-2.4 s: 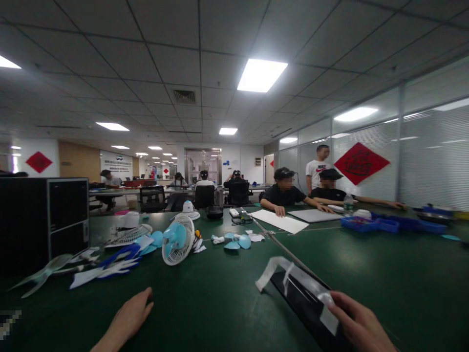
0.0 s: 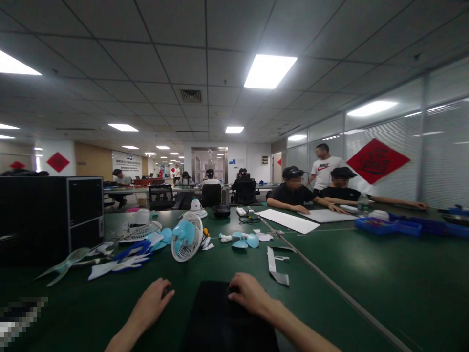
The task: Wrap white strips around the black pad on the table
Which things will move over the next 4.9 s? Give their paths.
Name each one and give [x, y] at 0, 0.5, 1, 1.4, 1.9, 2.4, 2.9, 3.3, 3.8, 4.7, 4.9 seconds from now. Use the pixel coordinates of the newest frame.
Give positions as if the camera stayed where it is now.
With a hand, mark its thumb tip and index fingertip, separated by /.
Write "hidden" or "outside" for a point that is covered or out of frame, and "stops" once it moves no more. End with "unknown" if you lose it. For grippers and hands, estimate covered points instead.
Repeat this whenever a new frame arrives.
glossy black pad: [227, 321] [204, 320] [213, 321] [214, 317] [214, 316] [214, 316] [217, 319] stops
translucent band with white strips: [272, 263] [272, 263] [273, 262] [273, 262] [274, 260] [287, 244] [241, 247] [219, 282] [221, 302] [218, 318] [217, 318]
left hand: [173, 291]/[172, 290] [190, 314]/[188, 288] [190, 315]/[188, 287] [188, 312]/[186, 287] [189, 311]/[186, 286] [189, 309]/[186, 286] [176, 274]/[177, 266] [184, 272]/[193, 280] [193, 304]/[189, 312] [191, 323]/[184, 329] [189, 322]/[184, 329]
right hand: [231, 289]/[230, 280] [223, 296]/[220, 288] [270, 276]/[268, 269] [271, 274]/[274, 271] [277, 271]/[275, 273] [290, 254]/[286, 257] [263, 265]/[260, 268] [246, 292]/[244, 295] [250, 305]/[249, 306] [247, 317]/[243, 315] [246, 316]/[243, 313]

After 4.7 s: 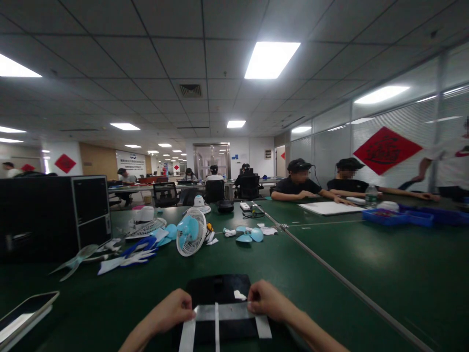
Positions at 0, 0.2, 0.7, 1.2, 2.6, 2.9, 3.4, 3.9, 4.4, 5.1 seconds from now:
left hand: [197, 315]/[191, 321] [195, 314]/[191, 320] [196, 315]/[194, 314] [194, 318]/[220, 316] [195, 318]/[219, 319] [198, 321]/[218, 322] [199, 316]/[204, 324] [191, 317]/[197, 316] [189, 319]/[197, 315] [184, 288]/[184, 292]
right hand: [253, 309]/[248, 307] [252, 308]/[249, 305] [252, 309]/[249, 302] [251, 304]/[246, 301] outside/[213, 326] [235, 345]/[221, 319] [260, 333]/[245, 314] [259, 332]/[244, 313] [258, 331]/[244, 313] [250, 299]/[241, 287]

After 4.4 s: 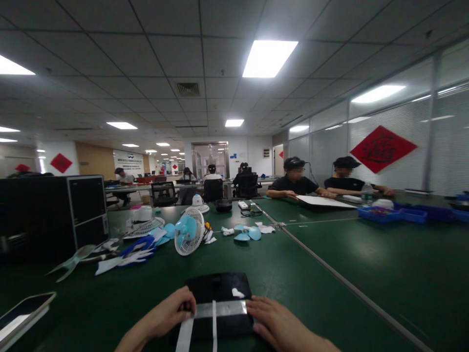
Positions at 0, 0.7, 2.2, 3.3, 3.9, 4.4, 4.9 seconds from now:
glossy black pad: [220, 310] [220, 310] [323, 296] stops
translucent band with white strips: [220, 309] [219, 308] [319, 292] [321, 291] [289, 229] [266, 252] [267, 254]
left hand: [187, 317]/[195, 313] [182, 287]/[182, 291] [165, 290]/[165, 291] stops
right hand: [255, 328]/[241, 310] [247, 296]/[238, 285] [329, 273]/[328, 277] [352, 315]/[344, 314] [303, 242]/[301, 242] [266, 256]/[269, 252] [329, 274]/[331, 278]

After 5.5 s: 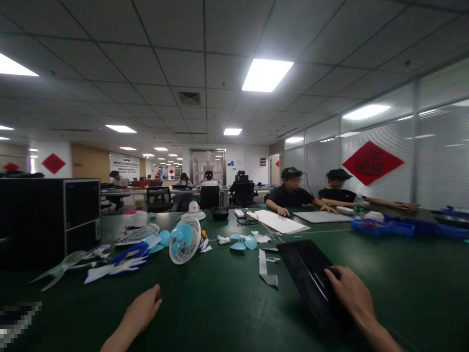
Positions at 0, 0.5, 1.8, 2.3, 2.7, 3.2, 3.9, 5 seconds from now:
glossy black pad: [314, 284] [230, 319] [212, 316] [211, 312] [214, 315] stops
translucent band with white strips: [263, 265] [263, 265] [270, 258] [280, 242] [231, 253] [213, 283] [217, 319] [216, 318]
left hand: [160, 301]/[160, 301] [167, 295]/[166, 296] [193, 313]/[189, 289] [194, 308]/[189, 286] [177, 273]/[179, 269] [184, 276]/[190, 282] [194, 322]/[185, 330] [190, 322]/[185, 325]
right hand: [327, 269]/[327, 271] [234, 296]/[233, 292] [273, 272]/[272, 273] [285, 252]/[282, 256] [256, 268]/[256, 275] [244, 291]/[243, 294] [249, 311]/[248, 314] [247, 314]/[243, 310]

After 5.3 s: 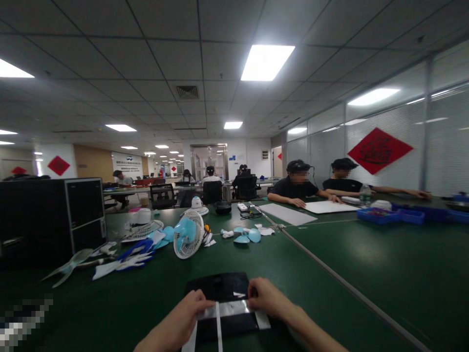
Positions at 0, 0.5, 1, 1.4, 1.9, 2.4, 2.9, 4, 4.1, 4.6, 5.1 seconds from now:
glossy black pad: [219, 310] [219, 310] [219, 310] [219, 310] [219, 310] [219, 310] [219, 310] [219, 310] [219, 310] [222, 311] [300, 291]
translucent band with white strips: [223, 309] [220, 307] [225, 308] [225, 307] [224, 308] [222, 309] [222, 309] [222, 308] [222, 308] [222, 309] [290, 279]
left hand: [197, 316]/[215, 309] [197, 319]/[222, 313] [198, 321]/[220, 318] [199, 322]/[219, 320] [197, 316]/[215, 318] [197, 315]/[210, 317] [191, 315]/[201, 318] [189, 303]/[197, 303] [184, 291]/[191, 292] [165, 290]/[169, 288] [169, 294]/[172, 289]
right hand: [250, 305]/[249, 299] [226, 329]/[221, 326] outside/[215, 335] outside/[217, 335] outside/[213, 331] [231, 339]/[222, 313] [255, 325]/[241, 314] [256, 299]/[248, 290] [251, 297]/[244, 285] [219, 285]/[216, 281] [297, 261]/[295, 261]

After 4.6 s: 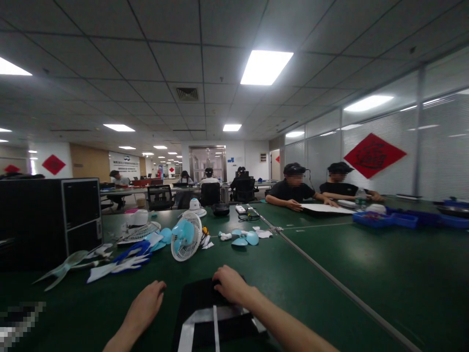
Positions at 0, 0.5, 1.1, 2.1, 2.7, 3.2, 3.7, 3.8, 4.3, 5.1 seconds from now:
glossy black pad: [220, 316] [298, 295] [324, 302] [329, 298] [329, 298] [329, 298] [324, 297] [323, 298] [311, 275] [215, 324]
translucent band with white strips: [220, 313] [288, 283] [316, 294] [318, 292] [284, 240] [266, 260] stops
left hand: [162, 294]/[166, 291] [166, 297]/[169, 292] [165, 299]/[168, 294] [168, 300]/[171, 293] [168, 302]/[170, 294] [167, 302]/[170, 294] [167, 302]/[170, 295] [167, 302]/[170, 295] [169, 302]/[172, 295] [199, 318]/[199, 294]
right hand: [217, 288]/[214, 285] [295, 265]/[293, 265] [328, 276]/[329, 280] [346, 314]/[341, 314] [287, 253]/[283, 253] [276, 266]/[277, 264] [330, 279]/[331, 283] [330, 279]/[331, 283] [322, 262]/[321, 263] [219, 302]/[215, 294]

